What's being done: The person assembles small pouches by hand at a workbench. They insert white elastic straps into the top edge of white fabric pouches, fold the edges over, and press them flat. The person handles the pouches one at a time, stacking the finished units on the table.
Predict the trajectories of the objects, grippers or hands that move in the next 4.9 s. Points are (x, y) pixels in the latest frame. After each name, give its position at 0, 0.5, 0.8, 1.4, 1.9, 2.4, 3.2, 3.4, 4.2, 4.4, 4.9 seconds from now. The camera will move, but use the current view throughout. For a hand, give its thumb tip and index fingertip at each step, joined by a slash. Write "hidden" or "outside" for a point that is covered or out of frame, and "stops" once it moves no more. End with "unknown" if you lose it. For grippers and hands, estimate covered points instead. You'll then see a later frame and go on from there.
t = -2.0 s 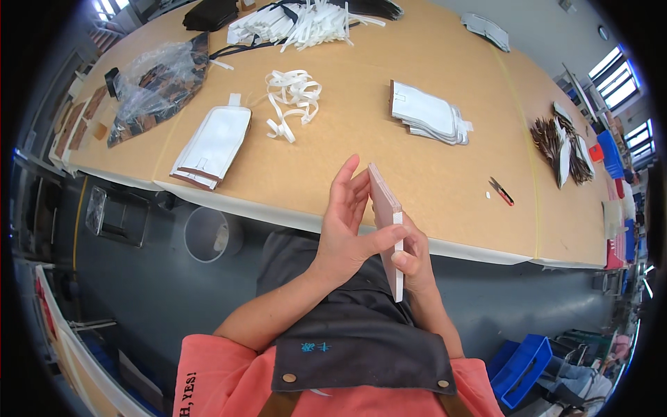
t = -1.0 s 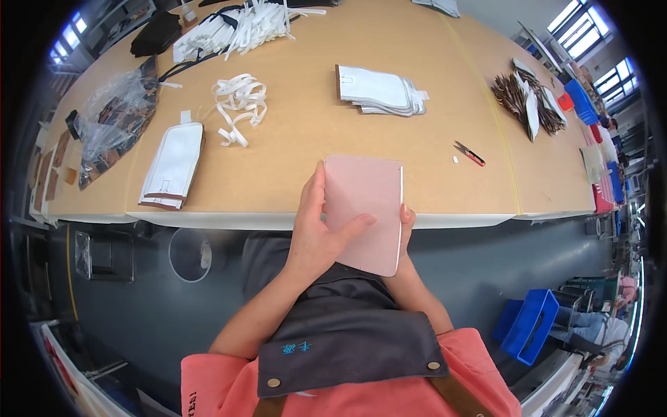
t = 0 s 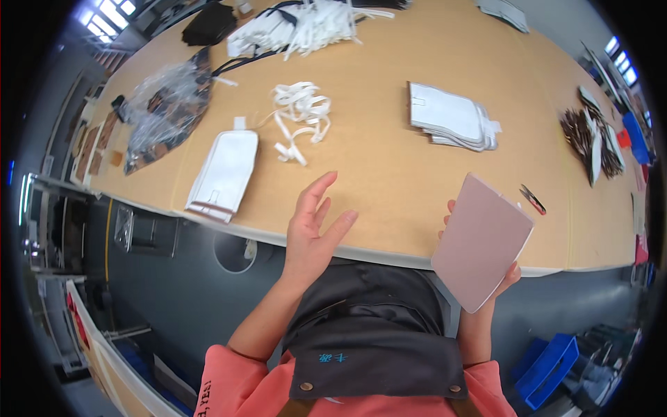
pink and white template board: (483, 242) (516, 226) (528, 228) (442, 199) (402, 216) (389, 214) stops
white fabric pouch with brown trim: (446, 112) (446, 111) (463, 94) (394, 201) (367, 208) (361, 205) (364, 206) (364, 206) (361, 207) stops
left hand: (355, 217)/(331, 175) (412, 115)/(402, 103) (436, 94)/(429, 79) (369, 202)/(367, 190) (344, 190)/(370, 198) (335, 181)/(375, 195) (335, 180)/(378, 197) (334, 180)/(378, 198) (336, 180)/(379, 195) (335, 177)/(376, 189) (336, 175)/(377, 187)
right hand: (522, 261)/(479, 197) (546, 246)/(519, 191) (559, 249)/(535, 194) (437, 249)/(445, 179) (406, 249)/(398, 197) (394, 248)/(384, 198) (396, 249)/(384, 198) (395, 249)/(383, 198) stops

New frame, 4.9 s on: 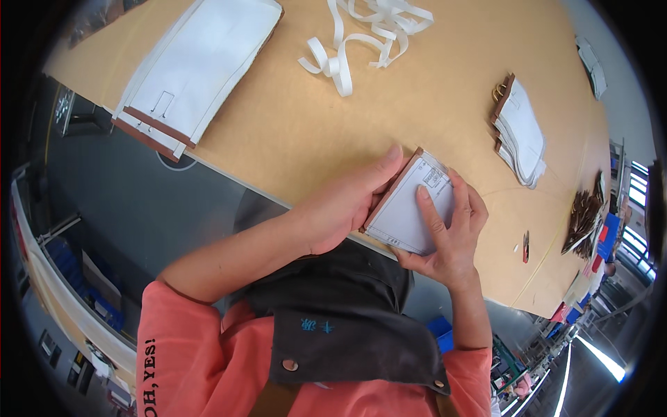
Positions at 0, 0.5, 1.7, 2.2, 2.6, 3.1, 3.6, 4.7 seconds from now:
pink and white template board: (413, 205) (415, 207) (415, 208) (416, 209) (415, 210) (415, 210) (414, 210) (416, 223)
white fabric pouch with brown trim: (393, 192) (395, 193) (396, 194) (396, 195) (397, 195) (396, 196) (395, 196) (388, 206)
left hand: (392, 139)/(424, 172) (401, 132)/(432, 175) (408, 118)/(451, 171) (409, 118)/(454, 171) (409, 123)/(450, 170) (411, 124)/(451, 177) (409, 126)/(450, 173) (427, 181)/(444, 191)

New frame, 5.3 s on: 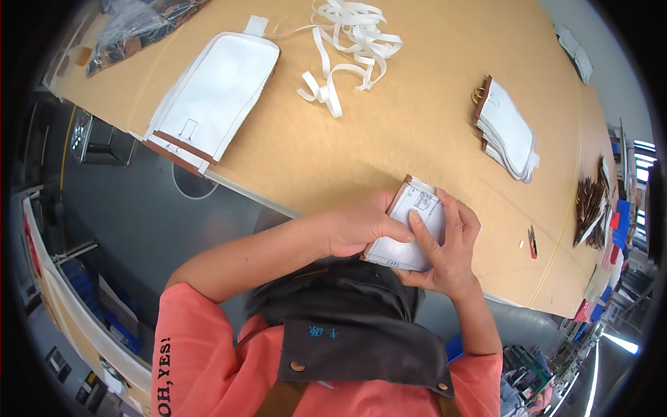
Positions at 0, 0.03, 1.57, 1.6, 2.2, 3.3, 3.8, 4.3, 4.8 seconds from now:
pink and white template board: (412, 229) (412, 229) (292, 247) (290, 249) (296, 244) (295, 243) (294, 240) (318, 252) (316, 251)
white fabric pouch with brown trim: (396, 203) (396, 203) (366, 203) (363, 203) (361, 203) (357, 201) (354, 199) (348, 199) (346, 198)
left hand: (412, 238)/(431, 211) (413, 238)/(432, 211) (233, 286)/(255, 201) (234, 285)/(254, 201) (248, 270)/(263, 199) (248, 266)/(260, 198) (249, 263)/(260, 196) (250, 265)/(258, 195) (236, 264)/(248, 197)
right hand: (401, 263)/(408, 215) (401, 262)/(409, 216) (416, 251)/(386, 247) (413, 251)/(386, 249) (407, 252)/(384, 257) (411, 250)/(381, 257) (403, 256)/(378, 255) (388, 260)/(368, 255) (390, 264)/(372, 259)

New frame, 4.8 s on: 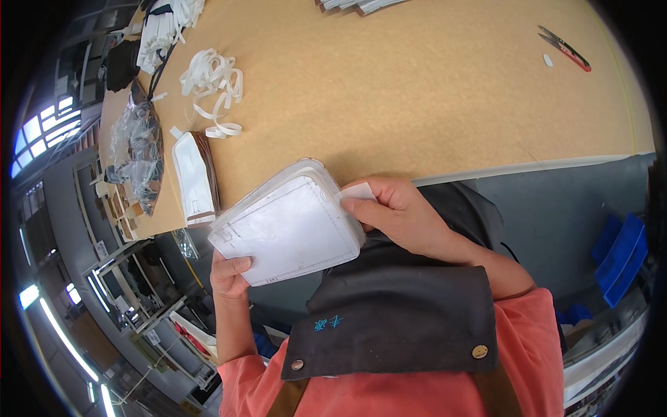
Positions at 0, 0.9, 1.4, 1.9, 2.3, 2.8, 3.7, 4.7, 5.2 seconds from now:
pink and white template board: (287, 228) (286, 229) (287, 226) (287, 226) (288, 223) (289, 215) (290, 213) (298, 209) (302, 206)
white fabric pouch with brown trim: (285, 175) (283, 177) (283, 175) (283, 176) (287, 172) (282, 163) (282, 162) (292, 160) (296, 158)
left hand: (246, 264)/(244, 217) (247, 265)/(242, 218) (249, 262)/(242, 214) (250, 262)/(242, 215) (255, 262)/(244, 214) (255, 257)/(240, 211) (260, 255)/(245, 208) (267, 251)/(252, 207) (269, 247)/(257, 203)
right hand: (347, 204)/(333, 208) (346, 212)/(336, 210) (352, 201)/(336, 207) (349, 206)/(337, 210) (351, 202)/(349, 202) (353, 199)/(346, 192) (354, 199)/(346, 187) (360, 194)/(357, 189) (362, 193)/(360, 185)

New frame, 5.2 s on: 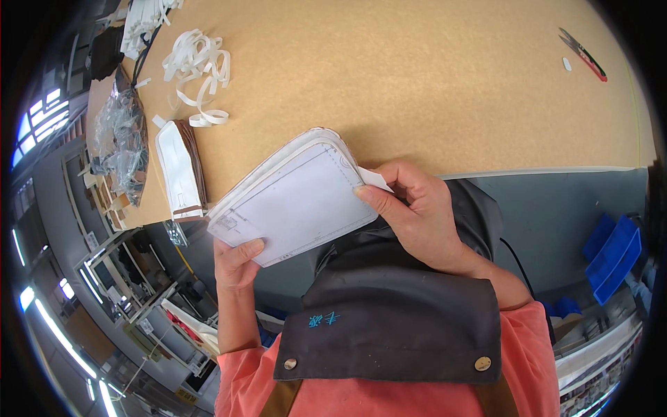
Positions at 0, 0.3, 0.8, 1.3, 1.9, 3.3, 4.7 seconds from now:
pink and white template board: (295, 202) (304, 194) (316, 201) (321, 202) (320, 196) (313, 179) (320, 192)
white fabric pouch with brown trim: (289, 149) (296, 139) (305, 148) (314, 153) (312, 147) (292, 116) (310, 136)
left hand: (260, 246)/(246, 197) (271, 240)/(254, 190) (279, 241)/(267, 187) (285, 244)/(271, 191) (285, 241)/(270, 188) (273, 227)/(257, 179) (290, 238)/(274, 182)
right hand: (363, 191)/(360, 181) (376, 178)/(378, 171) (373, 169)/(361, 157) (385, 162)/(383, 162) (385, 162)/(376, 151) (399, 167)/(387, 152) (382, 178)/(389, 138)

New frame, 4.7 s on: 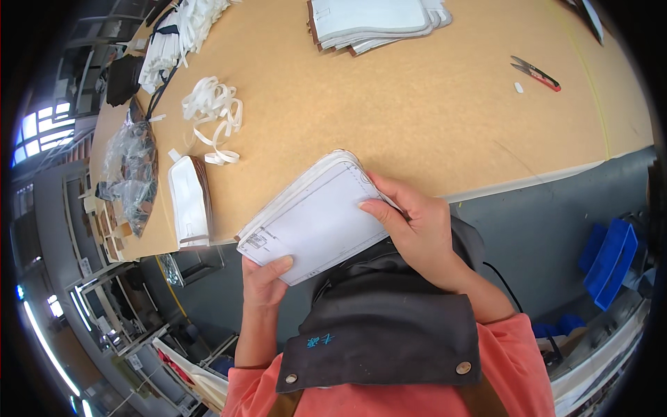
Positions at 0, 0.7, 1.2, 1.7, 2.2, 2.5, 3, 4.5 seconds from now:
pink and white template board: (316, 221) (331, 252) (321, 259) (326, 246) (328, 226) (341, 210) (357, 208) (352, 199)
white fabric pouch with brown trim: (307, 175) (320, 213) (323, 218) (312, 203) (311, 184) (306, 201) (329, 197) (326, 182)
left hand: (290, 262)/(277, 216) (303, 271)/(310, 228) (300, 286)/(329, 239) (294, 255)/(313, 202) (281, 257)/(279, 179) (293, 229)/(308, 190) (303, 216)/(324, 204) (308, 237)/(302, 226)
right hand: (365, 206)/(371, 174) (363, 246)/(339, 173) (341, 277)/(327, 238) (345, 254)/(327, 229) (354, 238)/(331, 203) (362, 223)/(352, 179) (374, 213)/(375, 168) (373, 211)/(377, 168)

